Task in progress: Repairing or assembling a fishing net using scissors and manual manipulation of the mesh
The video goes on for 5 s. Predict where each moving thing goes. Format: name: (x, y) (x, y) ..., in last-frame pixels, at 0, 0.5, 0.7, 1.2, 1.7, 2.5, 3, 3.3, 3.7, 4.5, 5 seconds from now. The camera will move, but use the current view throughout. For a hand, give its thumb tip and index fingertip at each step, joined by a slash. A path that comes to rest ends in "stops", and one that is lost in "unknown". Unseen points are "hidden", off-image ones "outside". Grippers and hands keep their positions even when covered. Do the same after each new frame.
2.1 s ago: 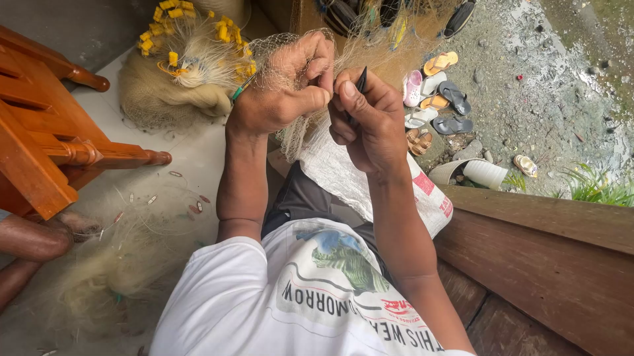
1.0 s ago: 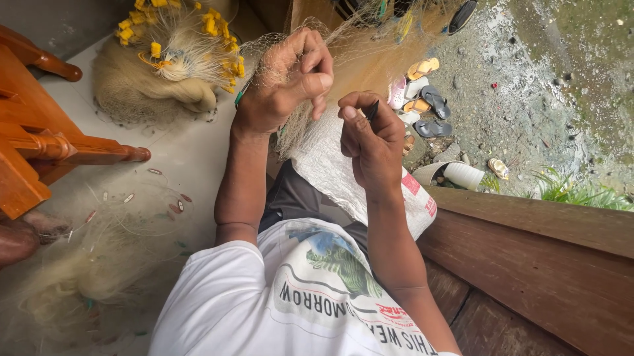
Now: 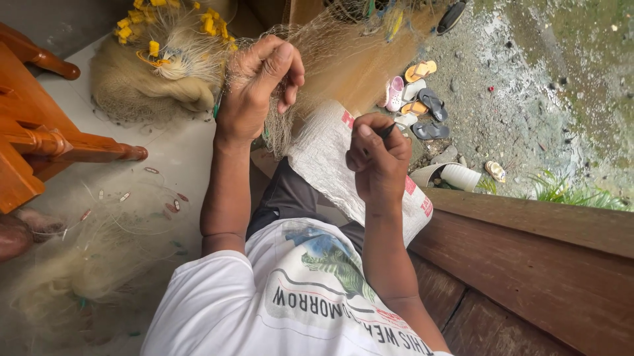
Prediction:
fine mesh fishing net: (248, 67) (241, 70) (252, 72) (256, 85) (252, 85) (259, 58) (249, 55) (260, 56) (275, 73) (273, 77) (268, 76)
black netting needle: (382, 134) (389, 138) (388, 142) (353, 126) (305, 104) (296, 120) (293, 110) (284, 119) (305, 134) (286, 139) (284, 138)
small black-handled scissors: hidden hidden hidden (391, 216) (391, 216) (368, 203) (372, 205) (418, 185) (402, 133) (398, 96) (390, 83)
left hand: (291, 49)/(300, 75) (282, 51)/(302, 68) (295, 55)/(311, 73) (310, 75)/(307, 59) (305, 100)/(285, 70) (296, 86)/(285, 42) (293, 78)/(284, 30) (281, 85)/(291, 37) (310, 108)/(322, 67) (301, 116)/(324, 72) (296, 114)/(319, 71)
right hand: (363, 129)/(360, 130) (380, 128)/(371, 127) (407, 122)/(395, 119) (346, 153)/(346, 120) (304, 118)/(300, 94) (369, 213)/(375, 203) (372, 215)/(378, 201) (412, 206)/(424, 171) (402, 139)/(408, 108) (406, 114)/(393, 86) (396, 97)/(387, 75)

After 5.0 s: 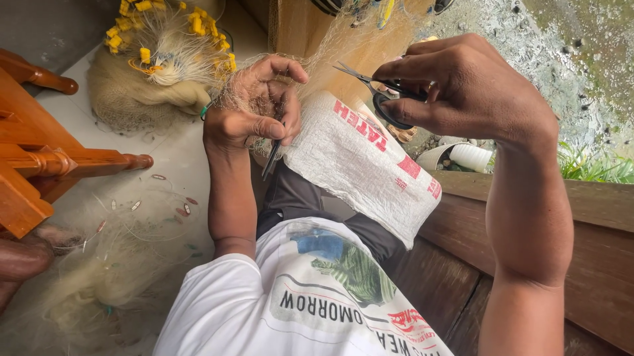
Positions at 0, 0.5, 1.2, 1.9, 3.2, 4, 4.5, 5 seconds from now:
fine mesh fishing net: (248, 94) (247, 95) (244, 99) (233, 102) stops
black netting needle: (271, 156) (270, 157) (266, 161) (257, 162) stops
small black-handled scissors: (376, 90) (372, 90) (366, 88) (362, 82) (363, 79) (357, 76) (358, 78) (361, 80)
left hand: (280, 132)/(302, 81) (279, 135)/(300, 82) (275, 138)/(300, 87) (270, 142)/(295, 86) (269, 142)/(294, 87) (267, 146)/(293, 91) stops
right hand: (383, 105)/(374, 80) (380, 103)/(368, 86) (377, 103)/(364, 82) (374, 95)/(361, 78) (371, 94)/(367, 77) (366, 92)/(361, 73) (368, 93)/(366, 72) (375, 95)/(367, 76)

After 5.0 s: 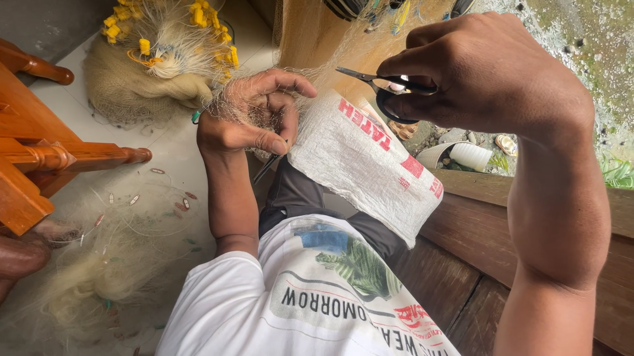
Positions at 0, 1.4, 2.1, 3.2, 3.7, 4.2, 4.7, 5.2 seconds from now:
fine mesh fishing net: (243, 104) (241, 98) (234, 103) (236, 109) (236, 111) (235, 111) (234, 112) (227, 109)
small black-handled scissors: (379, 84) (381, 112) (367, 103) (375, 114) (367, 108) (366, 107) (363, 108) (392, 160)
left hand: (285, 150)/(311, 94) (302, 137)/(305, 129) (303, 141)/(304, 131) (306, 152)/(304, 143) (307, 153)/(308, 146) (306, 153)/(306, 144) (306, 154)/(307, 147) (297, 139)/(301, 131)
right hand: (393, 100)/(385, 80) (386, 125)/(365, 95) (390, 124)/(355, 100) (394, 133)/(361, 103) (384, 129)/(354, 100) (383, 128)/(353, 101) (380, 128)/(352, 101) (392, 165)/(372, 144)

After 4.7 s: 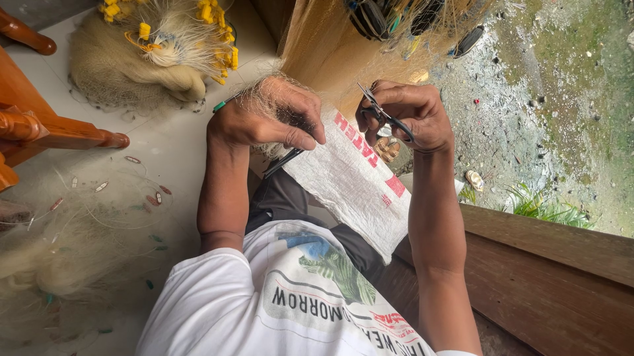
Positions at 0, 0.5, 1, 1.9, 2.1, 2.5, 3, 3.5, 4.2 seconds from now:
fine mesh fishing net: (258, 97) (252, 93) (271, 87) (291, 134) (286, 130) (269, 131) (254, 127) (264, 131) (271, 112)
black netting needle: (282, 161) (285, 153) (293, 142) (328, 162) (349, 198) (355, 238) (341, 240) (350, 221) (371, 175)
small black-handled scissors: (381, 113) (397, 166) (361, 201) (357, 214) stops
left hand: (320, 149)/(323, 142) (315, 132)/(319, 126) (315, 115)/(314, 103) (329, 140)/(322, 136) (317, 126)/(316, 133) (293, 119)/(304, 126) (263, 100)/(282, 101) (261, 96)/(273, 120) (273, 83)/(281, 104)
right hand: (392, 134)/(367, 107) (396, 172)/(378, 150) (358, 209)/(366, 201) (323, 178)/(330, 161) (346, 202)/(355, 189) (351, 238)/(350, 238) (329, 232)/(327, 229) (374, 207)/(388, 184) (350, 160)/(348, 156)

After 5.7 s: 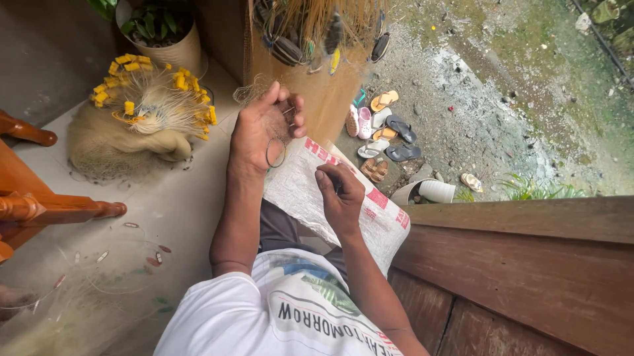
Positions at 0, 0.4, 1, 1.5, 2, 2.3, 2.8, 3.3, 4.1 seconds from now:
fine mesh fishing net: (269, 114) (262, 104) (256, 112) (249, 117) (257, 114) (253, 113) (252, 113) (249, 110) (247, 109)
black netting needle: (337, 184) (338, 184) (380, 157) (361, 139) (335, 113) (338, 103) (343, 110) (326, 120) (320, 121)
left hand: (275, 85)/(286, 98) (302, 97)/(281, 92) (305, 112)/(276, 99) (304, 115)/(274, 100) (309, 116)/(286, 101) (307, 113)/(280, 97) (306, 110)/(278, 93) (303, 107)/(276, 90) (292, 103)/(268, 85)
right hand: (316, 170)/(315, 169) (317, 168)/(316, 167) (360, 153)/(360, 153) (374, 127)/(370, 137) (334, 120)/(334, 107) (331, 106)/(334, 112) (346, 87)/(332, 105) (325, 97)/(315, 117) (318, 98)/(309, 115)

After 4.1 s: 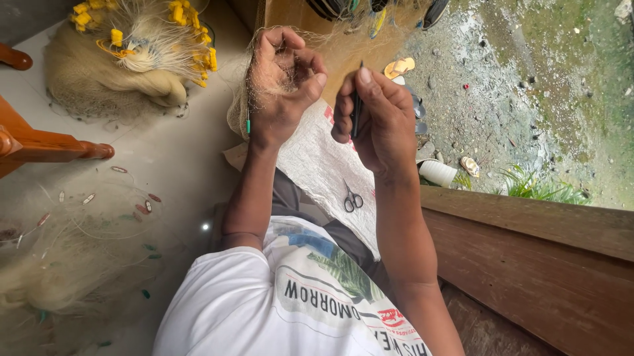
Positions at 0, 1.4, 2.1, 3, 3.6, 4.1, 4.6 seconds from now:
fine mesh fishing net: (269, 75) (256, 84) (257, 93) (262, 88) (252, 81) stops
black netting needle: (357, 103) (405, 180) (383, 113) (324, 83) (327, 121) (331, 123) hidden
left hand: (325, 75)/(299, 47) (313, 81)/(285, 57) (322, 87)/(290, 66) (325, 85)/(297, 64) (316, 86)/(283, 61) (313, 82)/(283, 61) (318, 82)/(287, 57)
right hand: (360, 73)/(344, 93) (414, 178)/(397, 187) (383, 118)/(376, 96) (323, 86)/(329, 69) (329, 116)/(336, 103) (331, 132)/(323, 118) (372, 221)/(367, 200)

